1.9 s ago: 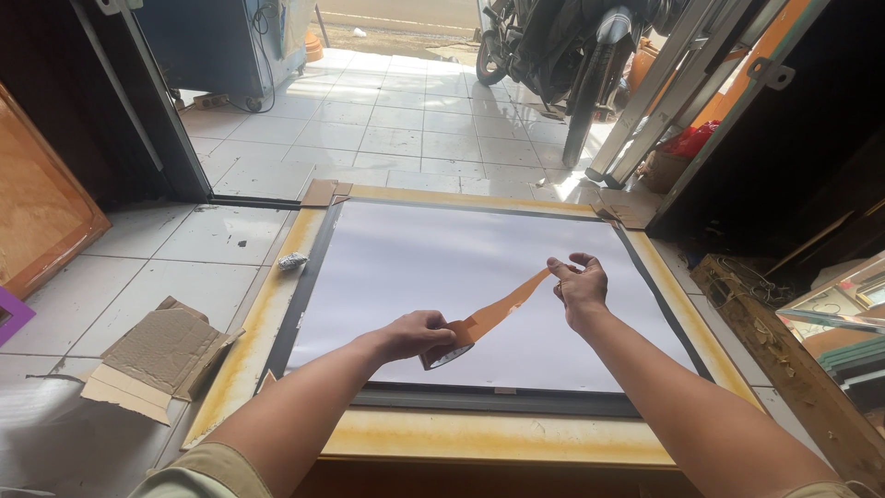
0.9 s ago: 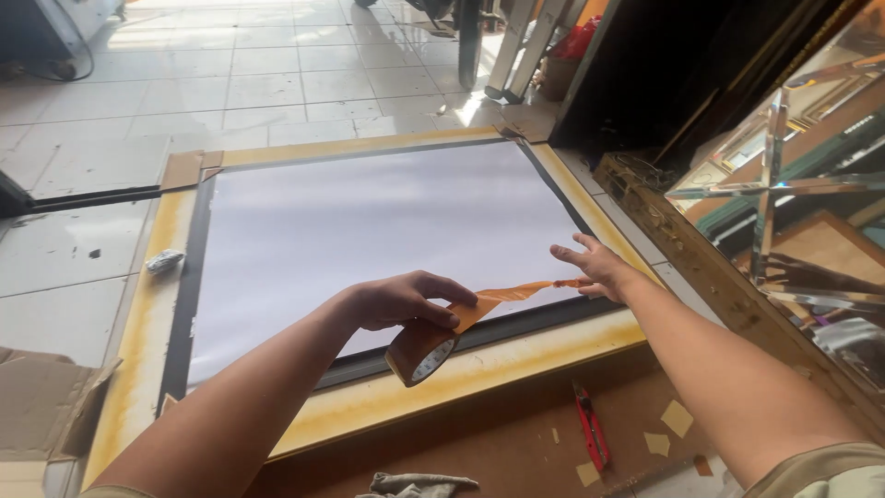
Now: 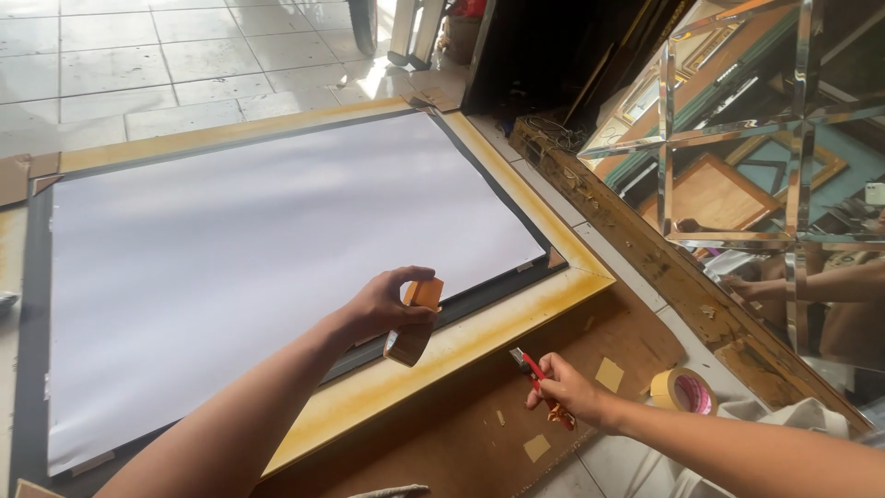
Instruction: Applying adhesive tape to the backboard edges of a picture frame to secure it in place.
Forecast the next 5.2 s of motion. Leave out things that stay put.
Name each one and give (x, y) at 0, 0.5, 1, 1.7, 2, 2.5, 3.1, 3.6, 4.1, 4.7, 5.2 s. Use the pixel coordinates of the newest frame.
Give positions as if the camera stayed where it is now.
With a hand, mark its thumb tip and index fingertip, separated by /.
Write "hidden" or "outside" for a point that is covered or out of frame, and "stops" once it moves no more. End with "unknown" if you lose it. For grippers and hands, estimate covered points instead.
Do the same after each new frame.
brown packing tape roll: (408, 340) (377, 369) (382, 374) (391, 375) (385, 363) (408, 370) (416, 286) (318, 341) (285, 335) (238, 328) (242, 318)
red utility knife: (538, 378) (442, 339) (438, 350) (436, 348) (493, 375) (510, 449) (510, 449) (510, 449) hidden hidden hidden
left hand: (430, 314)/(432, 276) (400, 352)/(404, 302) (414, 355)/(422, 306) (422, 361)/(437, 304) (413, 352)/(416, 288) (447, 356)/(453, 291) (459, 291)/(417, 203) (340, 295)/(309, 270) (275, 263)/(250, 217) (249, 233)/(244, 244) (244, 219)/(264, 212)
right hand: (539, 384)/(548, 378) (450, 330)/(466, 342) (442, 338)/(459, 342) (435, 337)/(458, 347) (487, 377)/(511, 390) (438, 313)/(443, 293) (414, 232)/(401, 216) (324, 277)/(323, 272) (318, 233)/(326, 233) (220, 214)/(228, 191) (299, 204)/(313, 192)

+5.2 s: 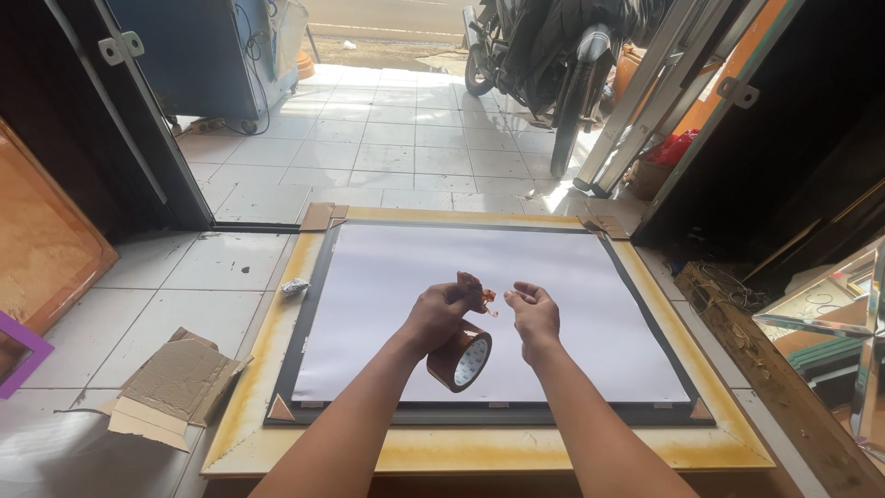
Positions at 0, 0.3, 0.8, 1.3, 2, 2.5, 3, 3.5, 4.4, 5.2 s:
brown packing tape roll: (459, 357) (440, 376) (444, 382) (438, 391) (435, 375) (450, 336) (455, 332) (450, 331) (448, 335) (448, 347)
left hand: (486, 297)/(491, 295) (463, 326)/(467, 322) (470, 329)/(476, 348) (474, 321)/(477, 351) (470, 362)/(440, 313) (456, 367)/(446, 325) (465, 363)/(457, 329) (463, 361)/(450, 326) (460, 367)/(449, 333) (461, 380)/(453, 343)
right hand: (507, 294)/(516, 287) (452, 295)/(448, 297) (496, 265)/(500, 298) (504, 269)/(484, 297) (499, 300)/(495, 305) (488, 325)/(490, 317) (509, 305)/(499, 312) (508, 296)/(502, 318) (509, 290)/(507, 320) (534, 297)/(508, 318)

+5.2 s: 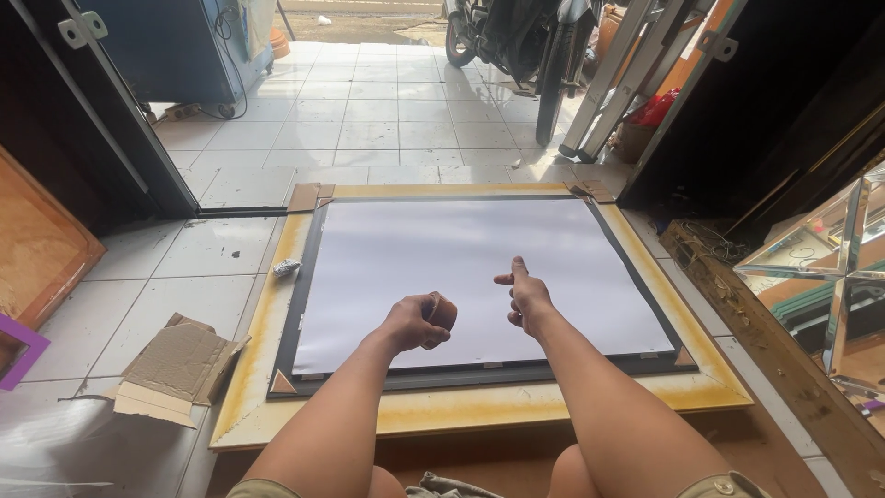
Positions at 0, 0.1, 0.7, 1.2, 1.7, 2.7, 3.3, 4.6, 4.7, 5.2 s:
brown packing tape roll: (440, 313) (440, 313) (441, 313) (444, 310) (437, 294) (439, 303) (443, 303) (466, 358) (468, 353) (450, 355)
left hand: (455, 342)/(445, 309) (451, 343)/(442, 310) (451, 343)/(444, 309) (452, 342)/(445, 310) (457, 324)/(448, 300) (451, 332)/(445, 310) (462, 337)/(439, 304) (478, 365)/(472, 343) (480, 358)/(472, 338) (460, 359)/(452, 342)
right hand: (520, 260)/(497, 282) (520, 271)/(496, 282) (509, 267)/(494, 291) (511, 238)/(505, 251) (444, 299)/(458, 262) (454, 292)/(454, 284) (448, 279)/(450, 284) (731, 350)/(732, 357) (731, 343)/(740, 340) (691, 339)/(690, 351)

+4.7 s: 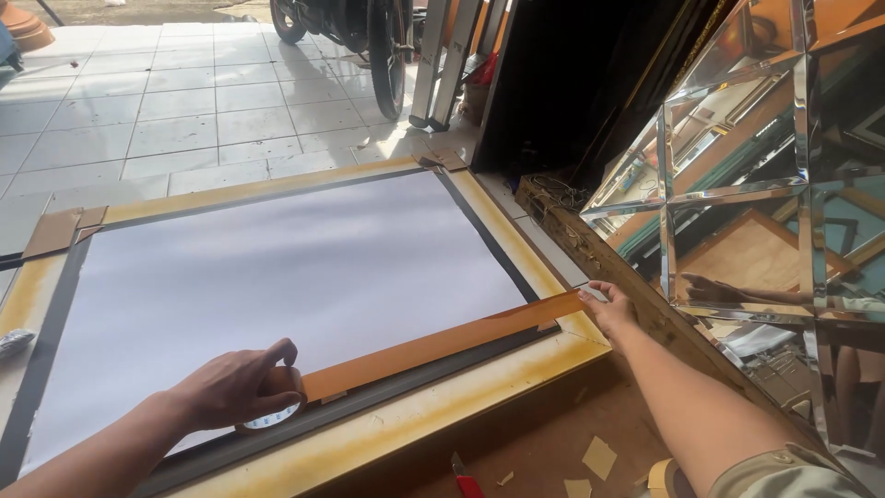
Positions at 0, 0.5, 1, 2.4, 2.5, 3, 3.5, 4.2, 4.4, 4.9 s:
brown packing tape roll: (272, 397) (254, 405) (249, 408) (255, 415) (253, 415) (258, 409) (279, 410) (297, 417) (300, 415) (274, 400)
grey cloth rag: outside outside outside outside outside outside outside outside outside (423, 405)
left hand: (292, 397)/(276, 376) (272, 405)/(257, 385) (265, 414)/(253, 392) (271, 417)/(259, 397) (270, 417)/(258, 398) (272, 417)/(261, 395) (284, 414)/(288, 383) (291, 397)/(297, 392) (295, 395)/(300, 392) (310, 402)/(310, 386)
right hand: (579, 292)/(588, 287) (546, 296)/(548, 309) (532, 305)/(536, 314) (540, 314)/(539, 314) (542, 323)/(532, 319) (555, 316)/(528, 311) (435, 343)/(440, 340) outside outside (442, 359)/(442, 366)

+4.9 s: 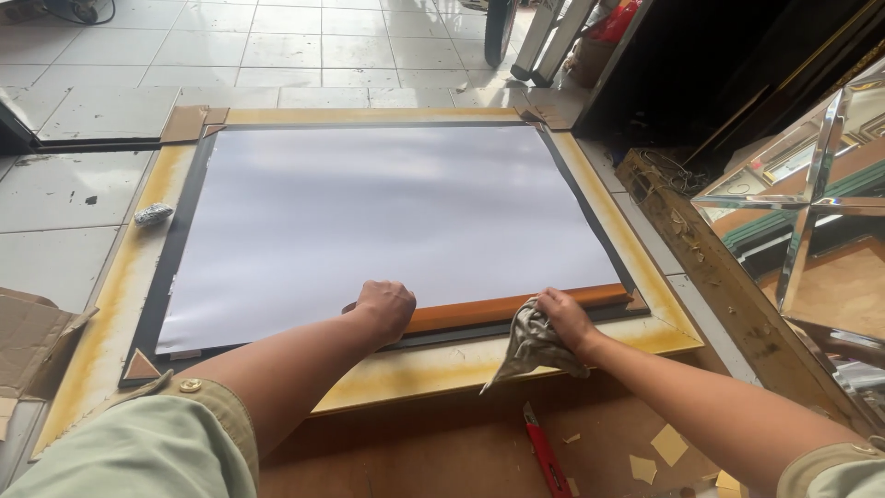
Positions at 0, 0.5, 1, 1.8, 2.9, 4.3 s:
grey cloth rag: (535, 346) (473, 339) (573, 340) (573, 334) (570, 318) (542, 311)
right hand: (531, 312)/(527, 319) (470, 311)/(462, 302) (574, 312)/(559, 314) (585, 333)/(562, 299) (553, 329)/(565, 291) (499, 333)/(519, 290)

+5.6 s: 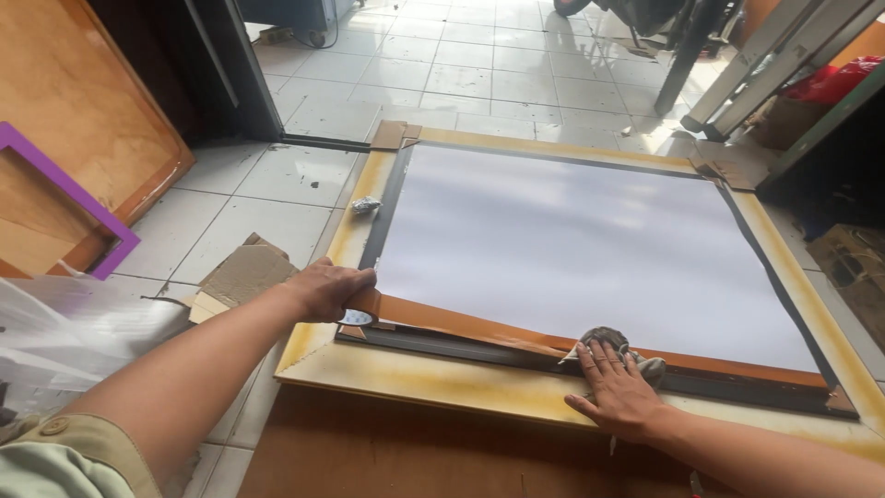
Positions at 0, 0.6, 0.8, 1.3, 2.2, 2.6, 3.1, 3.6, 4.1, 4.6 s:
brown packing tape roll: (358, 307) (311, 305) (317, 304) (325, 308) (306, 304) (303, 305) (311, 298) (312, 286) stops
grey cloth rag: (610, 354) (572, 345) (573, 343) (567, 347) (492, 331) (630, 352) (414, 313) (392, 306) (405, 299) (388, 305)
left hand: (337, 304)/(359, 294) (328, 303)/(325, 292) (337, 307)/(334, 290) (344, 309)/(345, 297) (322, 309)/(331, 298) (331, 310)/(325, 286) (328, 298)/(287, 285) (336, 290)/(293, 270) stops
right hand: (565, 395)/(577, 342) (536, 389)/(541, 337) (537, 389)/(540, 338) (528, 393)/(535, 339) (480, 382)/(461, 343) (619, 409)/(593, 361) (395, 370)/(384, 330) (387, 340)/(366, 324) (404, 329)/(379, 308) (381, 322)/(364, 317)

